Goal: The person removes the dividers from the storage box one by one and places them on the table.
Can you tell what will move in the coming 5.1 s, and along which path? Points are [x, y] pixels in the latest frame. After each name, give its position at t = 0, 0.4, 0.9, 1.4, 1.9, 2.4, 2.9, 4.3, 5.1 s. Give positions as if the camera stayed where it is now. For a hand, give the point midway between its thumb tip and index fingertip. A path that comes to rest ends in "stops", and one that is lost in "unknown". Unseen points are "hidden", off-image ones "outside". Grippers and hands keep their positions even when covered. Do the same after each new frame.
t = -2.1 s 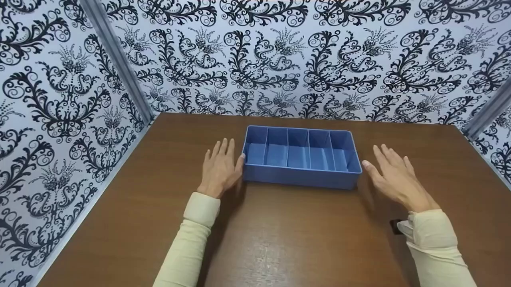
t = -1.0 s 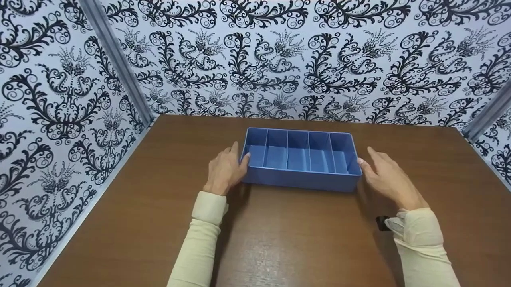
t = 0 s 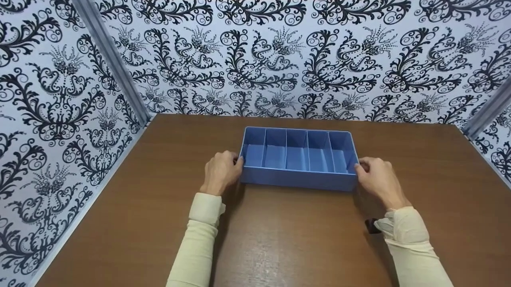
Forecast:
blue plastic storage box: [299, 159] [296, 160] [293, 166] [291, 170] stops
left hand: [242, 163] [239, 167] [233, 176] [229, 183] [236, 173] [234, 169] stops
right hand: [357, 166] [357, 167] [354, 173] [354, 178] [354, 184] [353, 181] [345, 167] [329, 166] [326, 171]

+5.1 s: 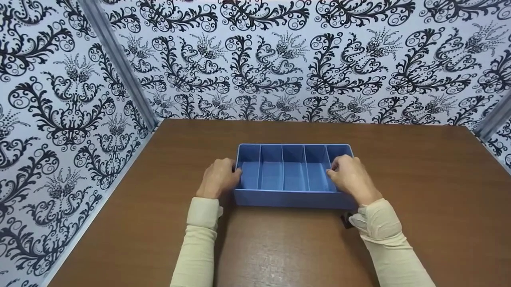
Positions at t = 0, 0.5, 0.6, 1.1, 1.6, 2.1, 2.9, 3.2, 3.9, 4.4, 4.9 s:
blue plastic divider: [328, 169] [329, 169] [328, 169] [329, 168] [329, 168] [329, 167] [329, 167] [329, 167] [330, 165] [331, 164] [334, 160]
right hand: [331, 174] [333, 175] [333, 175] [333, 172] [333, 171] [331, 173] [334, 174] [333, 172] [334, 170] [335, 168] [338, 162]

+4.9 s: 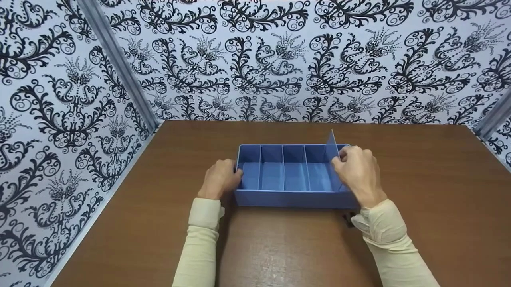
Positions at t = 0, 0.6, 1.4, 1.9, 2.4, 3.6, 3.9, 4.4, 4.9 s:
blue plastic divider: [335, 160] [336, 159] [347, 154] [362, 150] [375, 149] [375, 164] [374, 167] [376, 171] [379, 174]
right hand: [339, 162] [342, 157] [355, 150] [371, 145] [387, 145] [391, 161] [390, 165] [390, 170] [393, 177]

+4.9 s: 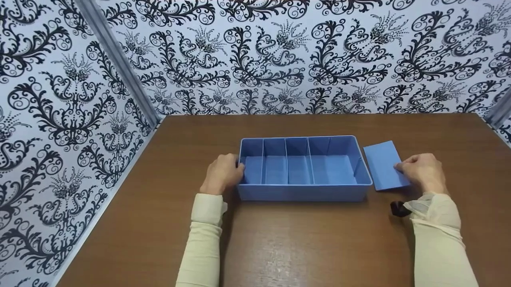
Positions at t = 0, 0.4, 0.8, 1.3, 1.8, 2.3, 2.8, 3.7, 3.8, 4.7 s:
blue plastic divider: [386, 166] [386, 168] [384, 169] [384, 170] [380, 170] stops
right hand: [400, 168] [400, 171] [401, 173] [403, 173] [403, 174] [400, 169] [390, 152] [354, 147] [349, 147] [322, 158]

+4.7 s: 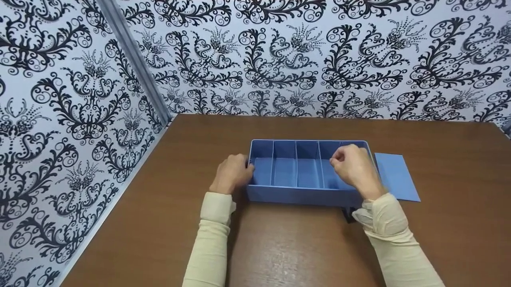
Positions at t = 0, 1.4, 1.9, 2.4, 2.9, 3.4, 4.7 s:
right hand: [333, 163] [320, 170] [319, 170] [321, 171] [322, 167] [322, 165] [324, 156]

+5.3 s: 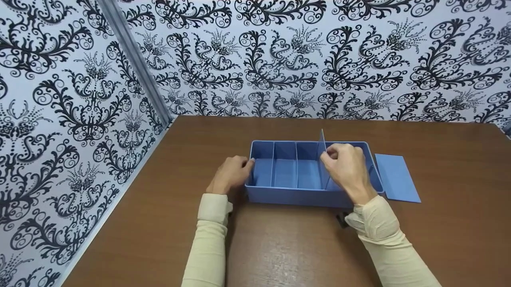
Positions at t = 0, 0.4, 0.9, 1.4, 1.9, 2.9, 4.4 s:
blue plastic divider: [324, 159] [325, 159] [327, 156] [331, 154] [332, 154] [351, 152] [421, 152]
right hand: [325, 155] [327, 154] [332, 150] [338, 147] [337, 146] [356, 144] [433, 146]

